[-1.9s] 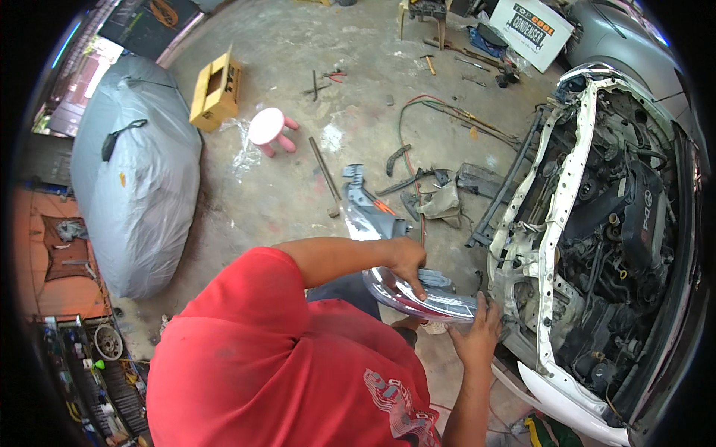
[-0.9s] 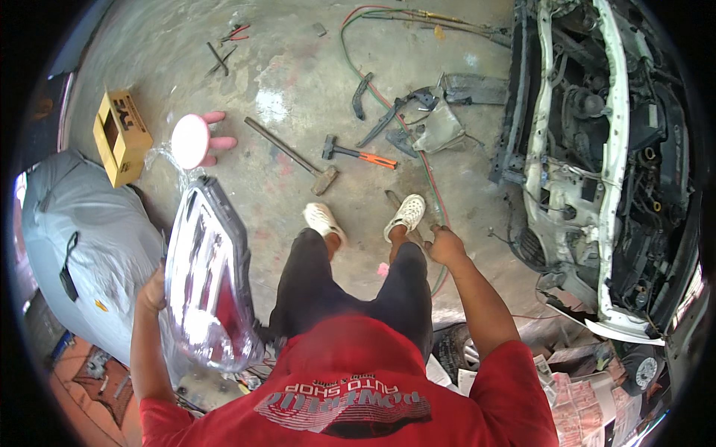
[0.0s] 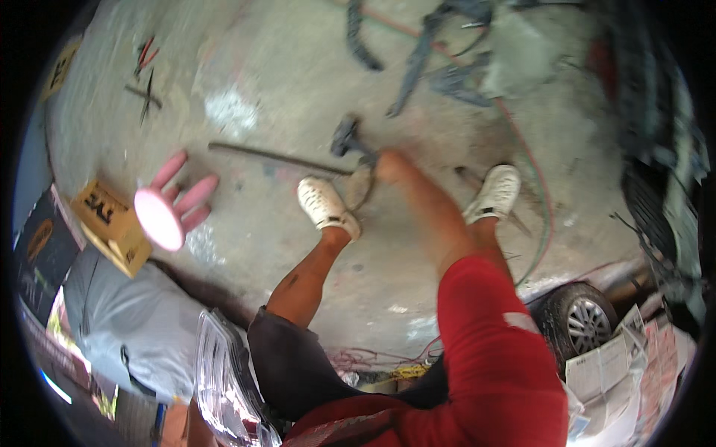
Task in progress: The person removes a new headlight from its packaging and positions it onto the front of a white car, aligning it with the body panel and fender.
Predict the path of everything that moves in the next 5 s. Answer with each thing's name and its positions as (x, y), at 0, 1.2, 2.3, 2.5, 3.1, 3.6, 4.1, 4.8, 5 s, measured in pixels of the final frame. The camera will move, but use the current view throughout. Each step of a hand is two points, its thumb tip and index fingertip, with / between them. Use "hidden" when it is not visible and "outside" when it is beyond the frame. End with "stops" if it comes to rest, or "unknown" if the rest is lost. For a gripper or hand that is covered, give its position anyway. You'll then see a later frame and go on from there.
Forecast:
orange-handled hammer: (367, 151) (665, 308) (638, 327) (651, 302) (615, 339) (660, 270) (547, 321) (584, 216) (623, 185)

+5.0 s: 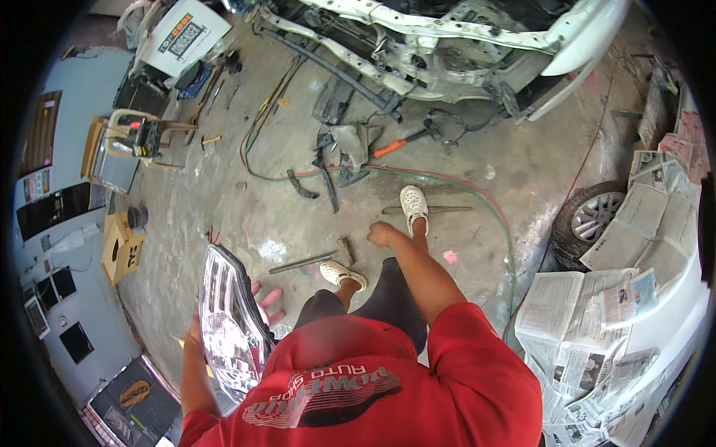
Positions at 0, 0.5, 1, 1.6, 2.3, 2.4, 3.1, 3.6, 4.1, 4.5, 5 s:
chrome headlight assembly: (233, 321) (252, 246) (444, 135) (483, 128) (477, 111) (479, 109) (485, 109) (497, 111) (491, 101) stops
left hand: (216, 294)/(243, 298) (196, 212)/(226, 214) (455, 107)/(392, 107) (503, 114)/(459, 106) (507, 95)/(465, 83) (509, 91)/(472, 80) (520, 69)/(485, 84) (517, 60)/(492, 82) (527, 58)/(498, 49) (524, 53)/(507, 47) (532, 53)/(515, 45)
right hand: (365, 239)/(369, 237) (376, 265)/(362, 233) (456, 193)/(460, 153) (496, 151)/(478, 146) (505, 126)/(487, 122) (509, 124)/(491, 121) (514, 126)/(498, 129) (518, 128)/(501, 129) (521, 124)/(506, 130) (525, 123)/(509, 121) (537, 114)/(513, 117)

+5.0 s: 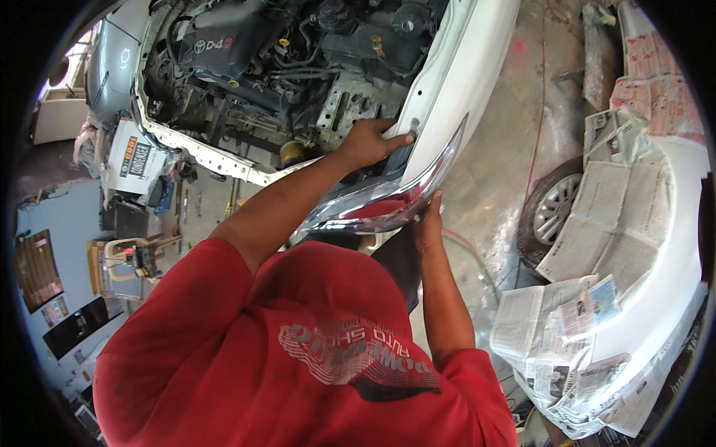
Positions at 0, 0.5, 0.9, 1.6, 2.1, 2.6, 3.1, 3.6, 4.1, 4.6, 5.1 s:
chrome headlight assembly: (386, 199) (379, 195) (350, 209) (358, 206) (365, 204) (368, 202) (367, 202) (385, 201) (385, 207) (371, 214) (405, 193)
left hand: (411, 142)/(399, 128) (407, 152)/(400, 124) (269, 210)/(262, 210) (306, 207)/(276, 214) (319, 219)/(299, 203) (321, 207)/(306, 208) (319, 209)/(301, 213) (399, 170)/(384, 126) (405, 165)/(382, 132) (409, 165)/(386, 129) (396, 168)/(377, 125)
right hand: (441, 191)/(426, 189) (424, 129)/(478, 92) (430, 132)/(476, 89) (437, 129)/(487, 87) (432, 132)/(484, 88) (427, 136)/(472, 82) (424, 127)/(408, 96) (421, 131)/(410, 100) (421, 130)/(411, 105) (422, 125)/(413, 111) (444, 186)/(454, 171)

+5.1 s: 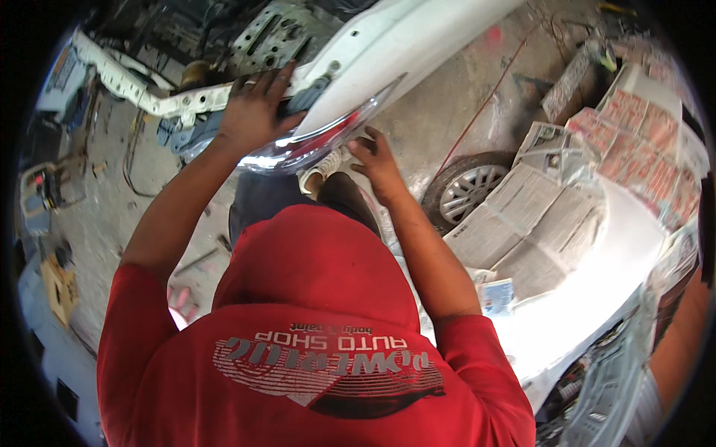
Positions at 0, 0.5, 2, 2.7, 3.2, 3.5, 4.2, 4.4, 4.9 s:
chrome headlight assembly: (302, 143) (315, 131) (292, 114) (287, 145) (235, 145) stops
left hand: (301, 112)/(293, 58) (283, 109)/(281, 63) (273, 110)/(257, 56) (301, 113)/(300, 66) (314, 112)/(306, 68) (313, 113)/(303, 78) (309, 119)/(291, 99) (313, 119)/(291, 93) (324, 111)/(311, 62)
right hand: (351, 144)/(369, 129) (325, 120)/(365, 111) (321, 137)/(303, 144) (333, 81)/(327, 43) (340, 81)/(331, 57) (348, 71)/(330, 49) (344, 81)/(350, 72) (344, 74)/(348, 72) (341, 70)/(342, 65)

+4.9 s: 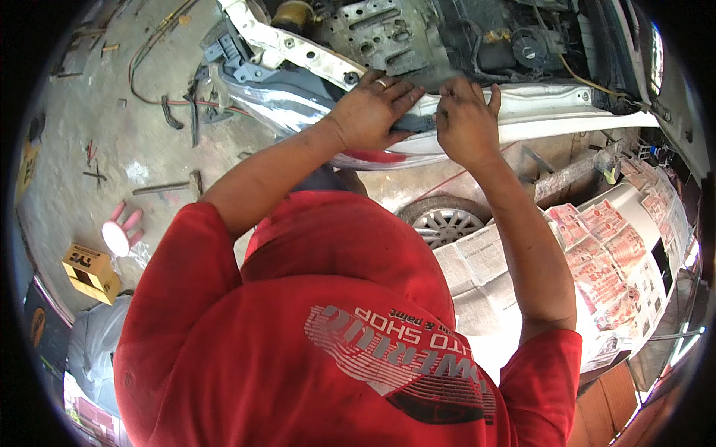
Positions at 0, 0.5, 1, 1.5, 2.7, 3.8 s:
chrome headlight assembly: (308, 114) (308, 118) (336, 142) (385, 154) (368, 132) (300, 121)
left hand: (405, 133)/(424, 89) (402, 130)/(421, 89) (398, 127)/(416, 86) (403, 141)/(421, 75) (299, 151)/(336, 85) (272, 110)/(246, 70)
right hand: (443, 113)/(444, 108) (433, 120)/(435, 92) (439, 110)/(448, 80) (409, 176)/(451, 153) (389, 177)/(408, 156) (377, 142)/(379, 109)

